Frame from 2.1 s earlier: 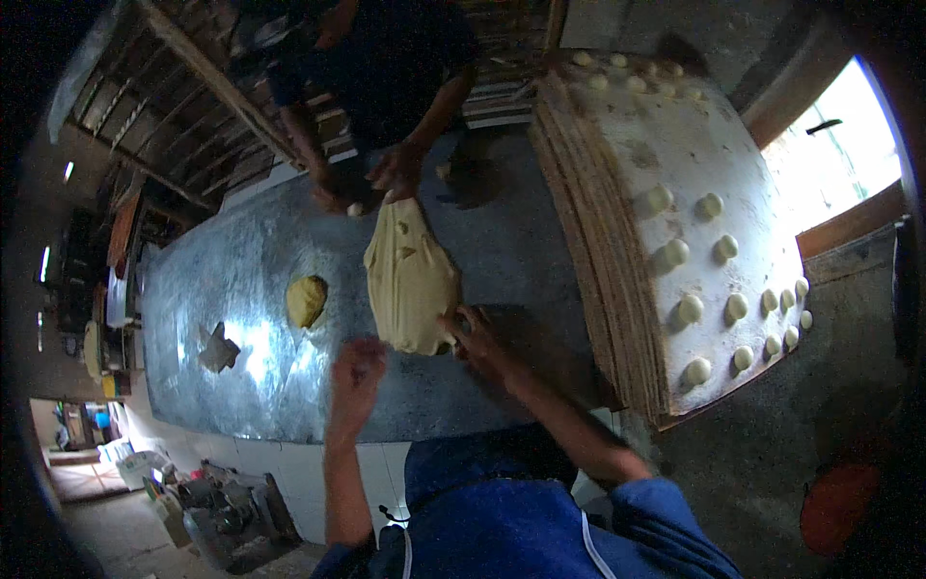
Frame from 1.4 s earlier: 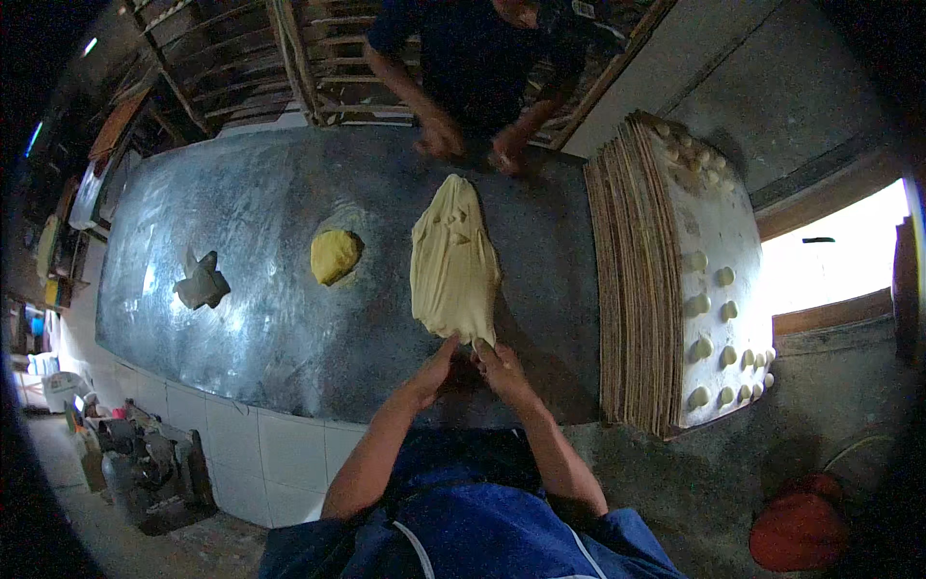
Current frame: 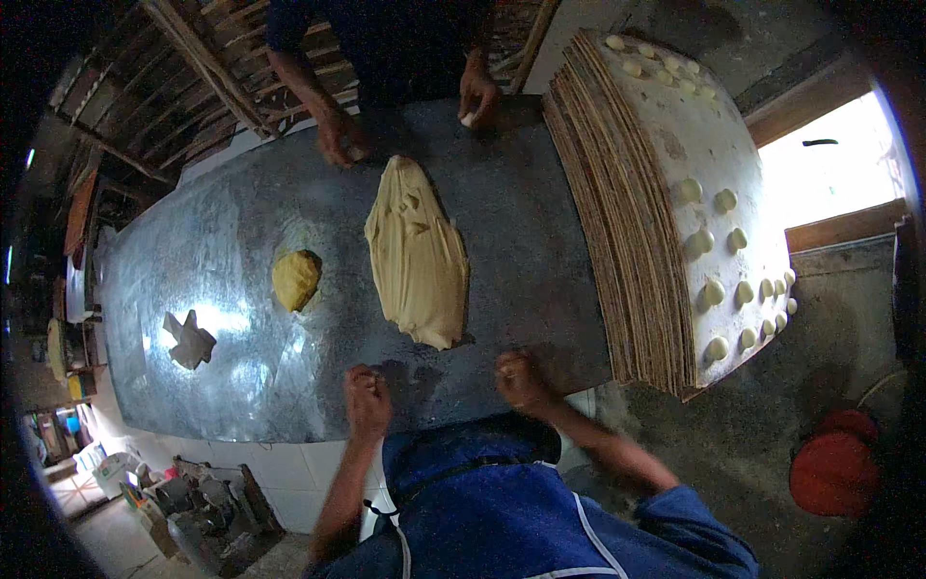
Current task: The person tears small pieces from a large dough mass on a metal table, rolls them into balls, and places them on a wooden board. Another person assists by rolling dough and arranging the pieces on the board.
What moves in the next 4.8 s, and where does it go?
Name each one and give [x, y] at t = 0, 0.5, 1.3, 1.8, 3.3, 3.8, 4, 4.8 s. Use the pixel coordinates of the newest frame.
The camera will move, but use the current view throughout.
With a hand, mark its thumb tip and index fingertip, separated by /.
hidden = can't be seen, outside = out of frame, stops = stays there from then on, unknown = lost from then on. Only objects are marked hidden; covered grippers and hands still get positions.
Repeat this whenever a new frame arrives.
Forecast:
small dough ball: [368, 382] hidden hidden [337, 391] [749, 203] stops
small dough ball: [508, 372] hidden hidden hidden [760, 244] stops
left hand: [372, 364]/[360, 361] [356, 341]/[344, 337] [356, 355]/[345, 348] [347, 395]/[347, 381] [435, 349]/[421, 332] [443, 326]/[456, 330] [439, 344]/[452, 349] [358, 334]/[347, 328]
right hand: [490, 364]/[500, 356] [490, 335]/[501, 327] [489, 331]/[498, 323] [509, 349]/[512, 342] [462, 344]/[458, 349] [461, 400]/[461, 392] [448, 393]/[436, 375] [484, 323]/[496, 288]

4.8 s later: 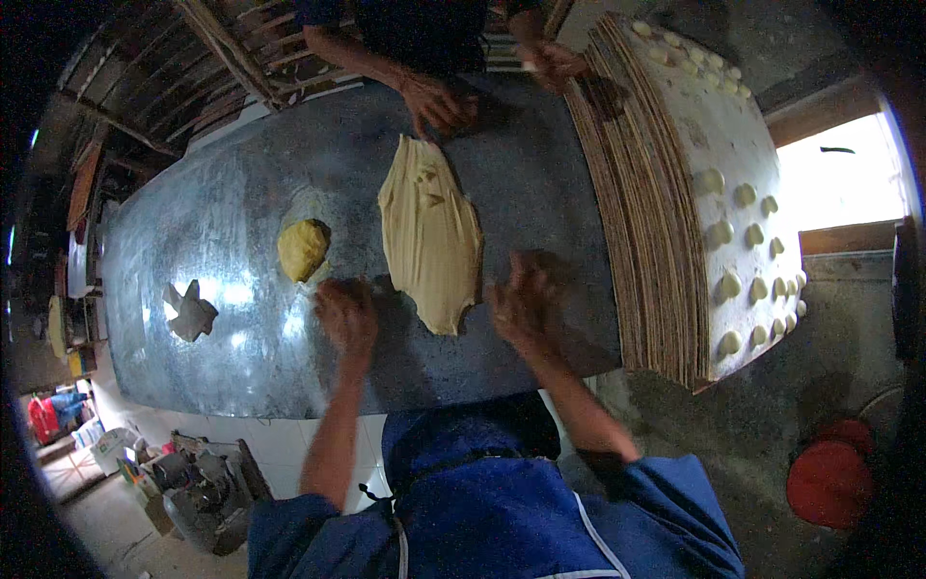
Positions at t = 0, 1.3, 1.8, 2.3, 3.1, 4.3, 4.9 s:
small dough ball: hidden hidden [391, 304] [787, 216] stops
small dough ball: hidden [549, 333] [706, 303] [849, 262] [791, 252] stops
left hand: [368, 305]/[357, 299] [365, 341]/[358, 339] [391, 345]/[406, 330] [784, 217]/[808, 201] [435, 325]/[421, 298] [455, 368]/[447, 361] [389, 316]/[368, 304]
right hand: [498, 302]/[513, 267] [518, 329]/[528, 323] [520, 326]/[523, 318] [827, 257]/[856, 265] [495, 354]/[490, 347] [371, 319]/[385, 333] [487, 315]/[502, 295]

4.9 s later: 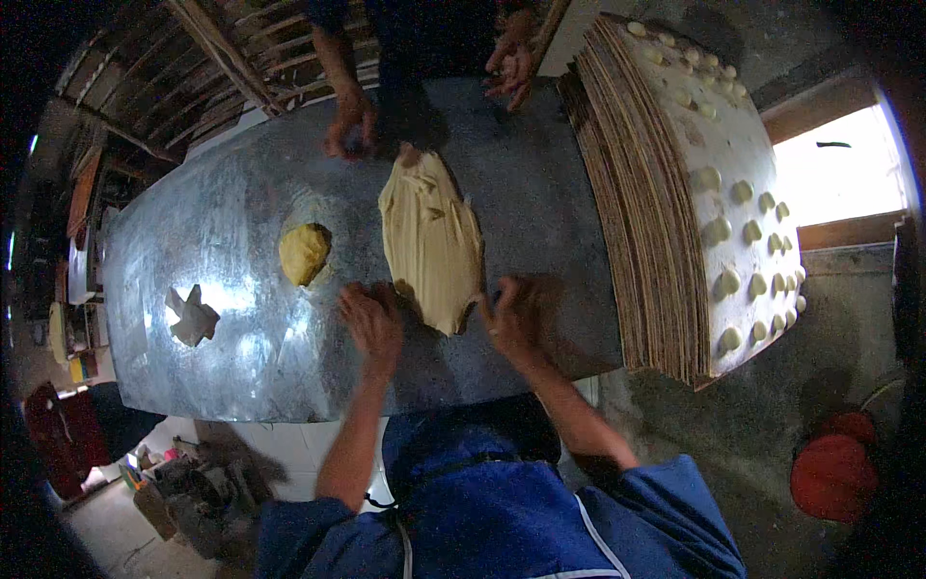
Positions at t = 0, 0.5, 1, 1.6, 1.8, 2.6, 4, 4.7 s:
small dough ball: hidden hidden hidden [374, 354] [378, 355] [820, 226] hidden [833, 234]
small dough ball: hidden hidden hidden [544, 342] [612, 332] [869, 264] hidden [836, 261]
left hand: [392, 318]/[371, 306] [404, 343]/[394, 329] [388, 330]/[378, 321] [380, 363]/[370, 343] [376, 370]/[381, 350] [795, 214]/[812, 200] [460, 324]/[477, 346] [470, 341]/[470, 350]
right hand: [489, 316]/[504, 296] [497, 338]/[507, 335] [520, 310]/[527, 296] [526, 327]/[535, 324] [517, 328]/[526, 323] [863, 257]/[886, 273] [464, 309]/[456, 319] [384, 314]/[393, 313]

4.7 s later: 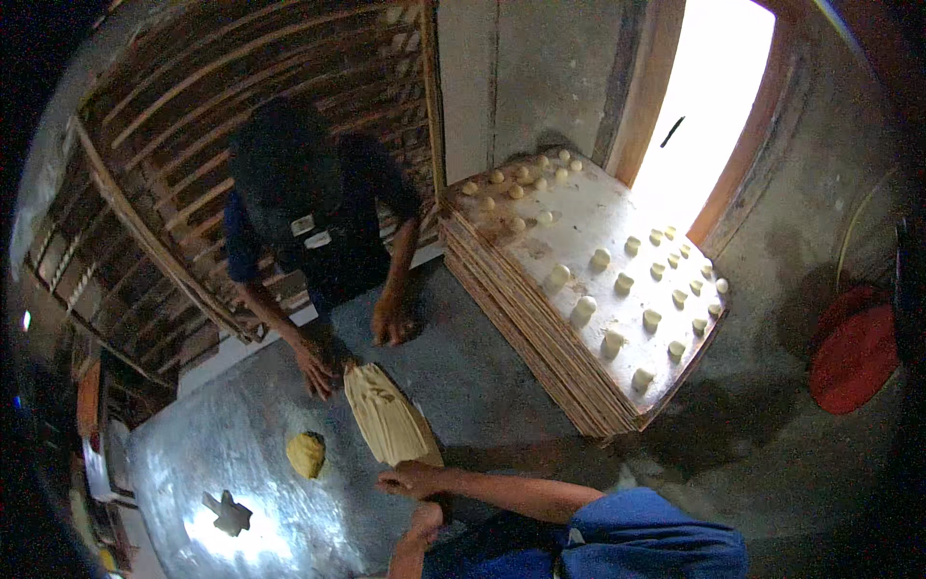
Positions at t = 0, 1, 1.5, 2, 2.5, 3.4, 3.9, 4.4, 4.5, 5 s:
small dough ball: hidden hidden hidden hidden hidden hidden [643, 137] [604, 185] stops
left hand: [453, 485]/[458, 492] [380, 497]/[363, 490] [384, 511]/[362, 500] [377, 494]/[363, 492] [363, 504]/[344, 496] [377, 522]/[357, 516] [377, 518]/[347, 516] [388, 536]/[365, 525] [400, 529]/[380, 516] [448, 499]/[431, 463]
right hand: [382, 489]/[390, 488] [480, 455]/[478, 446] [458, 475]/[461, 466] [476, 456]/[482, 449] [460, 473]/[472, 465] [503, 460]/[508, 455] [612, 143]/[646, 111] [666, 204]/[688, 158] [658, 310]/[674, 272] [482, 506]/[466, 471]

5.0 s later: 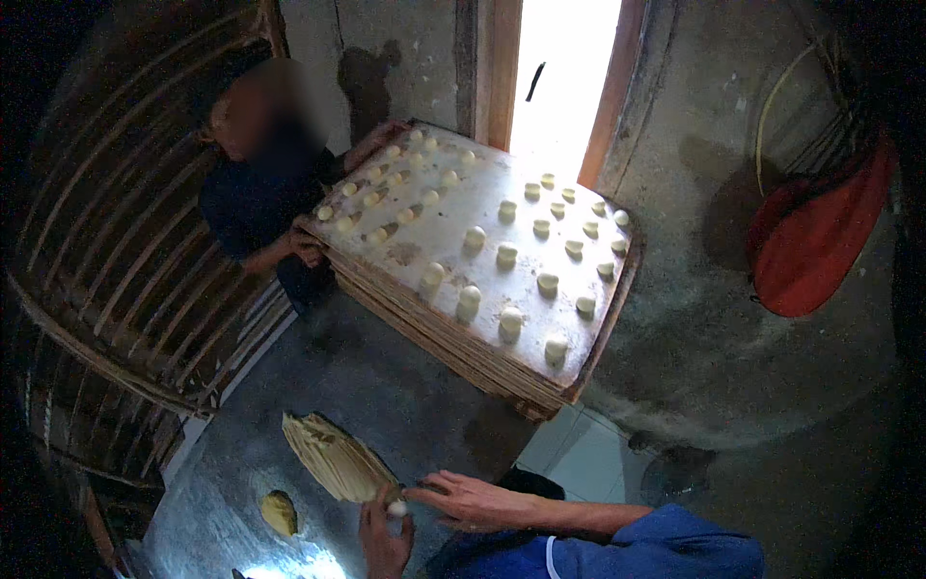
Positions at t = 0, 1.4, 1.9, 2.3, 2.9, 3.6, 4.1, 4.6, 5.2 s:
small dough ball: [396, 508] [556, 366] stops
left hand: [415, 517]/[385, 489] [402, 539]/[368, 525] [401, 501]/[385, 492] [400, 499]/[413, 491] [437, 502]/[440, 508] [388, 522]/[370, 519] [387, 536]/[375, 536] [362, 521]/[356, 524] [381, 566]/[379, 555]
right hand: [444, 517]/[415, 490] [563, 401]/[624, 323] [431, 494]/[434, 489] [426, 497]/[432, 492] [375, 520]/[385, 520] [420, 473]/[418, 456] [468, 471]/[464, 460] [433, 448]/[439, 445] [458, 450]/[464, 447]

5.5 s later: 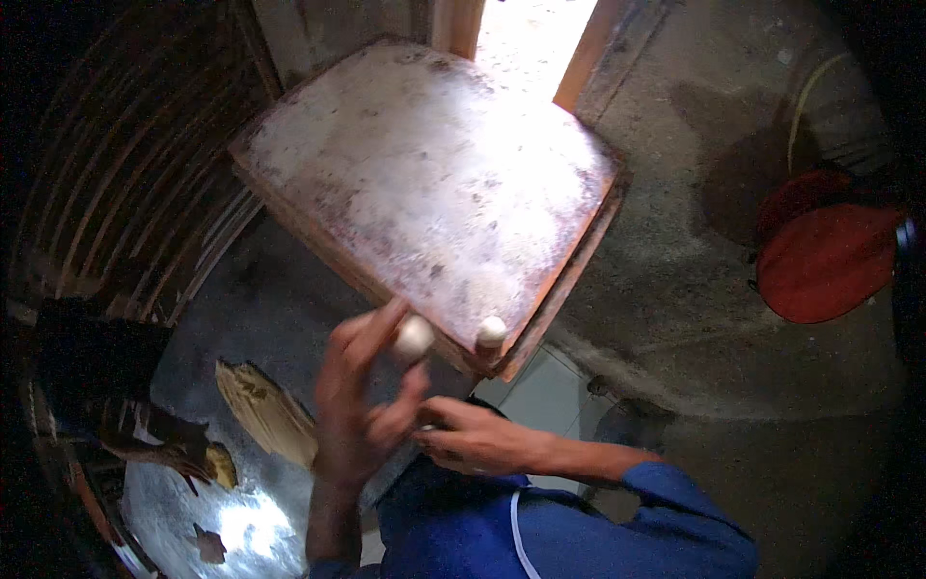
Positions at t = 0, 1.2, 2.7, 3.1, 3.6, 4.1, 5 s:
large pale dough mass: [268, 414] [262, 429] [251, 428] stops
small dough ball: [414, 337] [517, 269] stops
small dough ball: [428, 431] [522, 236] [522, 236] [522, 236] [522, 236] [522, 236] hidden
small dough ball: hidden hidden [393, 429] hidden hidden hidden [659, 138]
left hand: [412, 368]/[403, 309] [328, 447]/[340, 436] [317, 513]/[309, 508] [297, 480]/[289, 479] [318, 477]/[309, 479] [314, 497]/[299, 493] [569, 182]/[565, 107]
right hand: [437, 455]/[416, 436] [347, 468]/[330, 454] [384, 422]/[380, 408] [379, 414]/[382, 403] [366, 437]/[361, 427] [399, 404]/[401, 396] [628, 145]/[696, 100]

